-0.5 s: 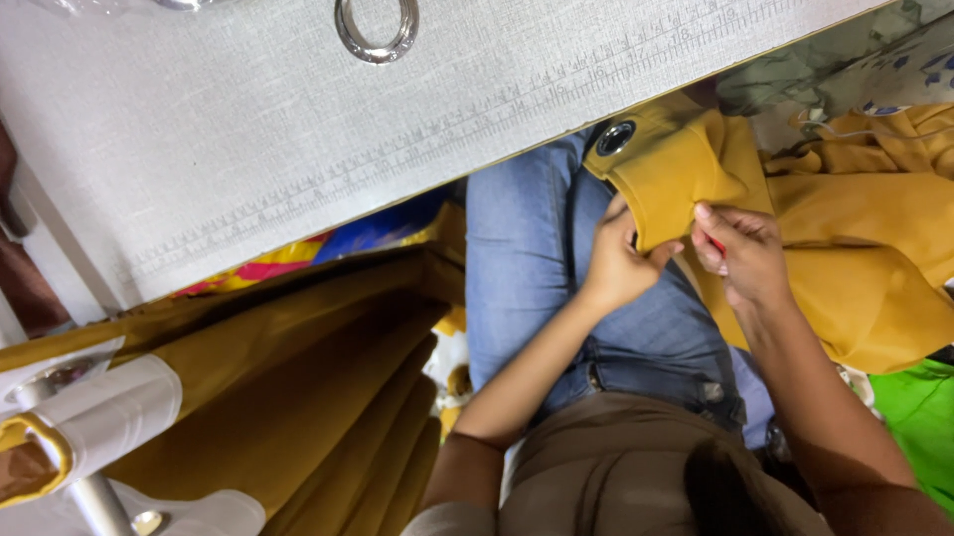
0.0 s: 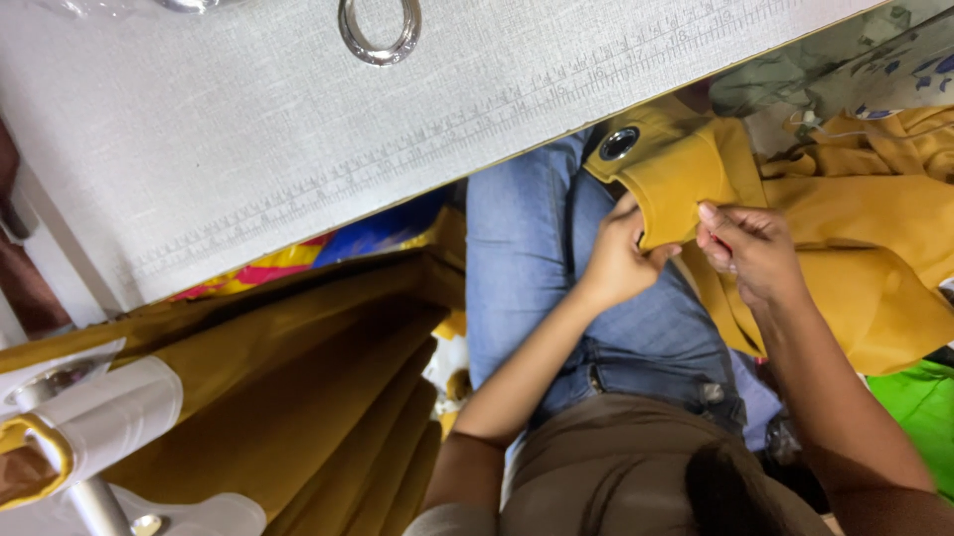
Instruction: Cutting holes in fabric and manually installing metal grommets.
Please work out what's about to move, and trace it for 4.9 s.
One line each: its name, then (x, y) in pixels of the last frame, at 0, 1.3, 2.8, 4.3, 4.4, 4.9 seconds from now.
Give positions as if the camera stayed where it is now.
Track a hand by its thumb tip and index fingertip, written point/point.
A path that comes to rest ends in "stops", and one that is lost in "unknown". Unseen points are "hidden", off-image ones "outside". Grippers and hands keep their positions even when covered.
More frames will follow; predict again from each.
mustard yellow curtain fabric with grommet: (689, 179) (699, 195) (716, 191) (690, 202) stops
red-handled thread snips: (720, 246) hidden (754, 242) (729, 242) (729, 242) (719, 245)
left hand: (676, 242)/(676, 214) (644, 264)/(683, 238) (698, 239)/(692, 251) (667, 208)/(677, 197) (665, 205)/(673, 194) (675, 212)/(688, 203)
right hand: (704, 206)/(701, 242) (691, 244)/(729, 263) (713, 259)/(738, 271) (691, 249)/(709, 240) (691, 247)/(716, 242) (685, 264)/(729, 250)

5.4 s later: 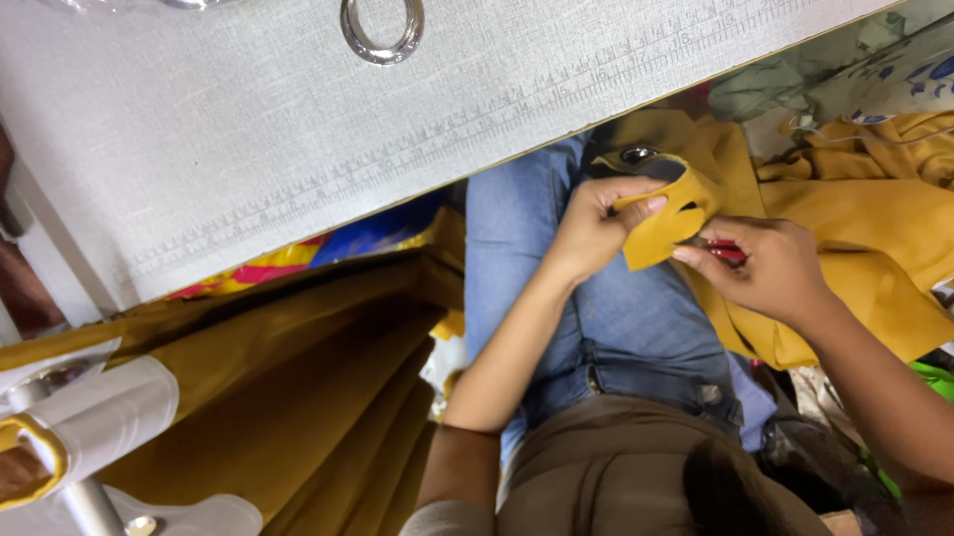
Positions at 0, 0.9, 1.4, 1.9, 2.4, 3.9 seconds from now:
mustard yellow curtain fabric with grommet: (690, 195) (692, 184) (702, 192) (708, 179) (707, 165) (701, 150)
red-handled thread snips: (720, 249) (715, 257) (745, 253) (752, 244) (755, 246) hidden
left hand: (663, 201)/(675, 189) (653, 198)/(659, 182) (660, 231)/(672, 202) (677, 220)/(690, 191) (675, 214)/(684, 181) (685, 210)/(684, 185)
right hand: (683, 253)/(697, 240) (669, 236)/(693, 268) (703, 255)/(742, 266) (707, 241)/(759, 259) (710, 232)/(736, 254) (704, 199)/(727, 245)

